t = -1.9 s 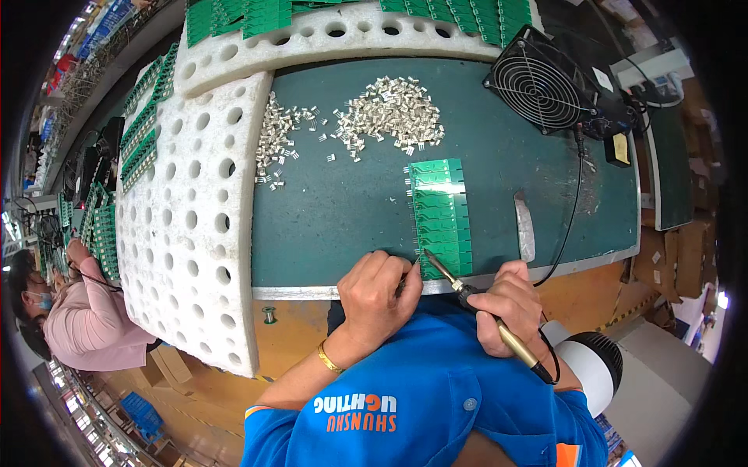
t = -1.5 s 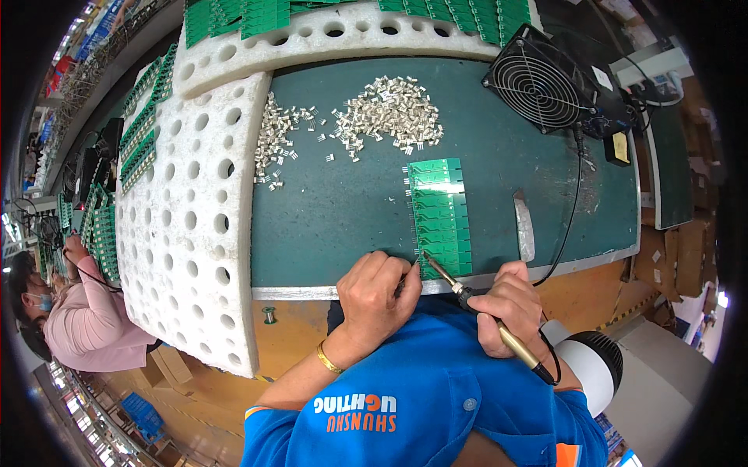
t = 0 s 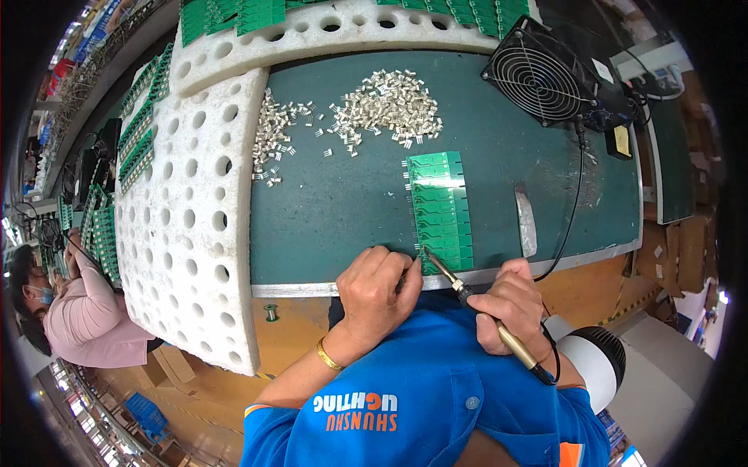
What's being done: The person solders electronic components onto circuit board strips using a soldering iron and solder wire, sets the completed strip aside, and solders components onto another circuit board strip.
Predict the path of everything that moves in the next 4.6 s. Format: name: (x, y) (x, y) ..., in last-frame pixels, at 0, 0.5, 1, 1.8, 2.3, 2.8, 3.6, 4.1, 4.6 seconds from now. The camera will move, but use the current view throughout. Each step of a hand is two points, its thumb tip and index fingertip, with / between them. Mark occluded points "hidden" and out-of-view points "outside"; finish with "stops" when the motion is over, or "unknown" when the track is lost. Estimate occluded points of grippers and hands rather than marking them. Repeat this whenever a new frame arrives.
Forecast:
soldering iron with gold handle: (486, 312) (487, 312) (486, 313) (491, 312) (490, 310) (493, 309) (503, 310) stops
left hand: (414, 259)/(407, 270) (414, 261)/(407, 270) (413, 261)/(406, 270) (413, 260)/(406, 271) (414, 261)/(405, 273) (418, 269)/(404, 271) (409, 270)/(396, 273) (404, 271)/(403, 268) (397, 274)/(418, 257)
right hand: (473, 310)/(472, 299) (473, 311)/(473, 300) (474, 310)/(474, 300) (481, 309)/(478, 300) (481, 307)/(479, 298) (486, 308)/(485, 297) (498, 309)/(498, 297) stops

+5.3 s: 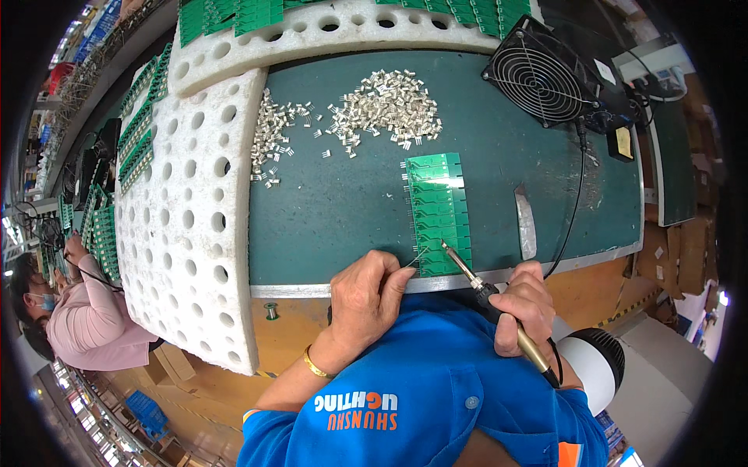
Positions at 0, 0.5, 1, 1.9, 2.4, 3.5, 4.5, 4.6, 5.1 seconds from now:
left hand: (408, 267)/(393, 273) (413, 283)/(397, 289) stops
right hand: (494, 310)/(495, 298) (485, 310)/(484, 300) (477, 313)/(475, 305) stops

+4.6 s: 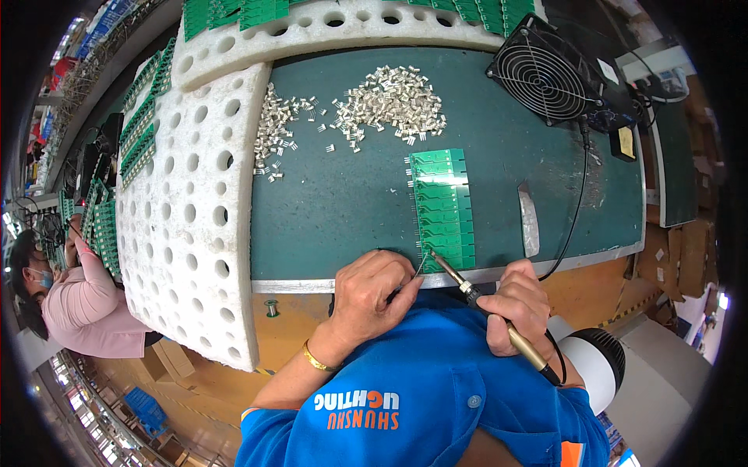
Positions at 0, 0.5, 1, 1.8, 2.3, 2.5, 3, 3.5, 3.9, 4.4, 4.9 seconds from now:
thin silver solder wire: (421, 266) (419, 267) (420, 265) (421, 268) (421, 267) (421, 268) (418, 266) (417, 267) (392, 258) (409, 274) (410, 271)
left hand: (416, 278)/(398, 288) (416, 279)/(399, 288) (417, 277)/(402, 282) (416, 278)/(402, 283) (418, 277)/(401, 282) (417, 278)/(403, 281) (414, 277)/(399, 281) (415, 277)/(398, 282) (384, 267)/(376, 271) (397, 278)/(394, 280) (401, 278)/(391, 282)

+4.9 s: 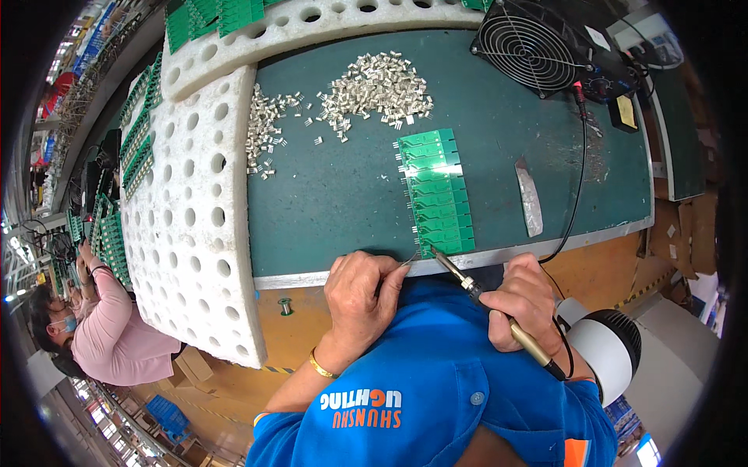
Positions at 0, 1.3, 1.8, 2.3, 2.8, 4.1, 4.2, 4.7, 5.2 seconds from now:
soldering iron with gold handle: (496, 311) (496, 306) (495, 307) (494, 314) (494, 315) (493, 313) (496, 314) (499, 311) (487, 244)
thin silver solder wire: (410, 258) (416, 258) (418, 262) (418, 264) (418, 262) (416, 264) (414, 264) (414, 262) (397, 239)
left hand: (402, 266)/(392, 271) (411, 265)/(399, 271) (412, 266)/(401, 271) (410, 269)/(401, 271) (411, 266)/(402, 270) (411, 268)/(399, 272) (410, 269)/(398, 271) (410, 267)/(400, 269) (396, 249)/(386, 252)
right hand: (488, 303)/(485, 297) (489, 299)/(483, 295) (488, 302)/(482, 296) (486, 307)/(482, 300) (485, 309)/(484, 301) (485, 307)/(481, 299) (488, 308)/(484, 300) (493, 304)/(488, 299) (462, 269)/(476, 251)

